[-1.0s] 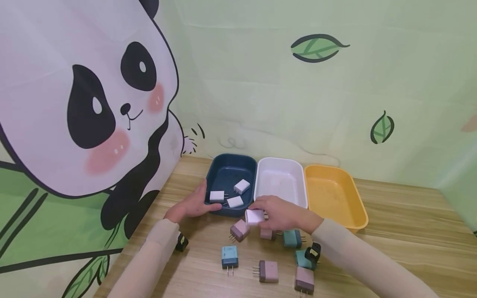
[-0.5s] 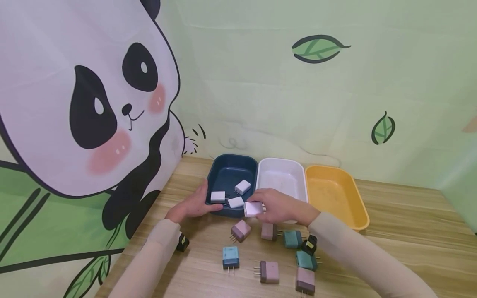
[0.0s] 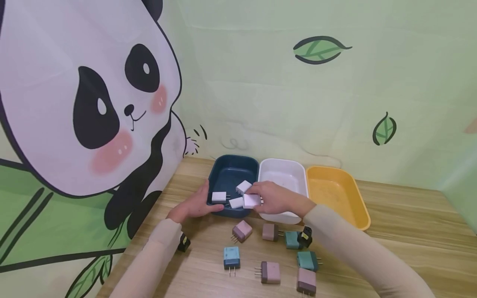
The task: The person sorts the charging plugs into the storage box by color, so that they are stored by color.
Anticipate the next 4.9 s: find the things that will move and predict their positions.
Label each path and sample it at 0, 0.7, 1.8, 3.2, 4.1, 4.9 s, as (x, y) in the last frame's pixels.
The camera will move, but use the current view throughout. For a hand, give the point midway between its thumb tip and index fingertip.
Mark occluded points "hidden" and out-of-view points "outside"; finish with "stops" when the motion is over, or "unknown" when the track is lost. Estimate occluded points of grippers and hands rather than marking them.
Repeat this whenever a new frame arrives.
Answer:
white charging plug: (252, 201) (246, 191) (238, 181) (228, 187) stops
left hand: (217, 188) (216, 188) (216, 188) (217, 188) (216, 187) (226, 193)
right hand: (245, 197) (241, 188) (234, 179) (243, 174) (264, 183) (283, 190)

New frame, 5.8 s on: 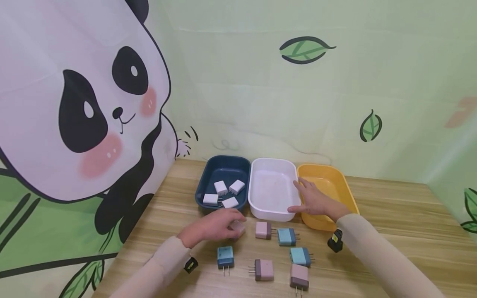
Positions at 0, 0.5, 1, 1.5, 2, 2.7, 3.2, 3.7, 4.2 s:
pink charging plug: (236, 228) (236, 229) (237, 229) (237, 230) (237, 231) (246, 218) (255, 203) (259, 193) (259, 189)
left hand: (241, 220) (240, 221) (239, 224) (238, 225) (240, 226) (249, 214) (257, 200) (261, 190) (260, 187)

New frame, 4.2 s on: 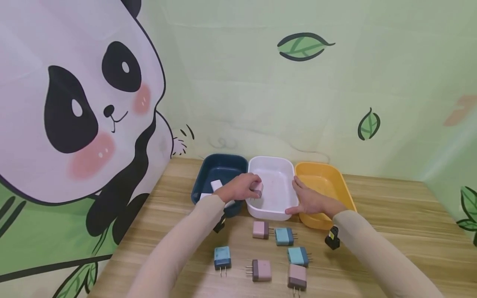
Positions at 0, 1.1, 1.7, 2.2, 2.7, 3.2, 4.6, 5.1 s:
pink charging plug: (256, 189) (256, 182) (256, 180) (271, 186) stops
left hand: (257, 186) (257, 179) (256, 176) (252, 176) (257, 198) (259, 216) (258, 224) (256, 225)

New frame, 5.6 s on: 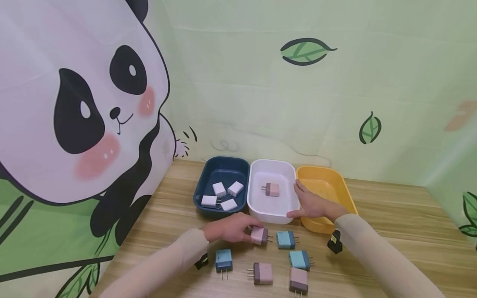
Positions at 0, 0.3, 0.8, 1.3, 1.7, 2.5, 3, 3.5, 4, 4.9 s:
pink charging plug: (259, 236) (258, 231) (254, 216) (255, 204) (258, 199) (260, 201) (260, 201) stops
left hand: (255, 228) (253, 224) (250, 210) (251, 199) (254, 194) (256, 195) (256, 195) (256, 196) (254, 195) (259, 217)

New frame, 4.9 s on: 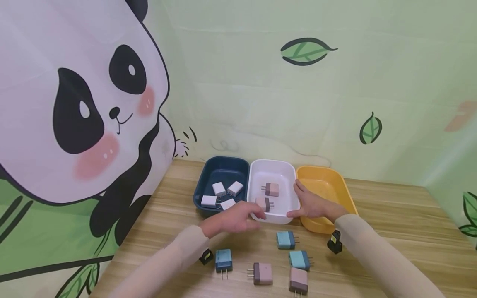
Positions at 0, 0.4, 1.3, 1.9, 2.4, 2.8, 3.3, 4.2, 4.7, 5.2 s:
pink charging plug: (262, 273) (262, 273) (262, 273) (263, 274) (263, 274) (263, 272) (264, 269) (264, 258) (264, 252) (265, 246)
left hand: (259, 217) (264, 233) (266, 261) (263, 266) (261, 265) (261, 265) (262, 261) (262, 251) (262, 244) (263, 238)

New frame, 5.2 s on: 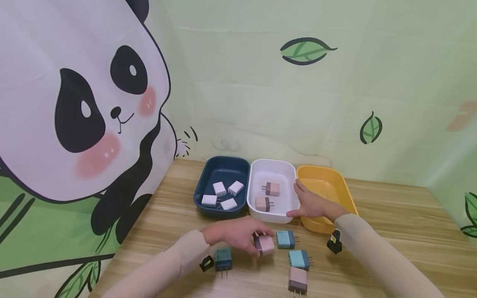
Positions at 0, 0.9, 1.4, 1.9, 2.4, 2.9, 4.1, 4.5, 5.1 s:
pink charging plug: (265, 245) (267, 223) (270, 209) (271, 197) (275, 196) (277, 197) stops
left hand: (262, 237) (265, 218) (268, 204) (269, 193) (272, 191) (274, 193) (277, 193) (272, 185) (265, 188)

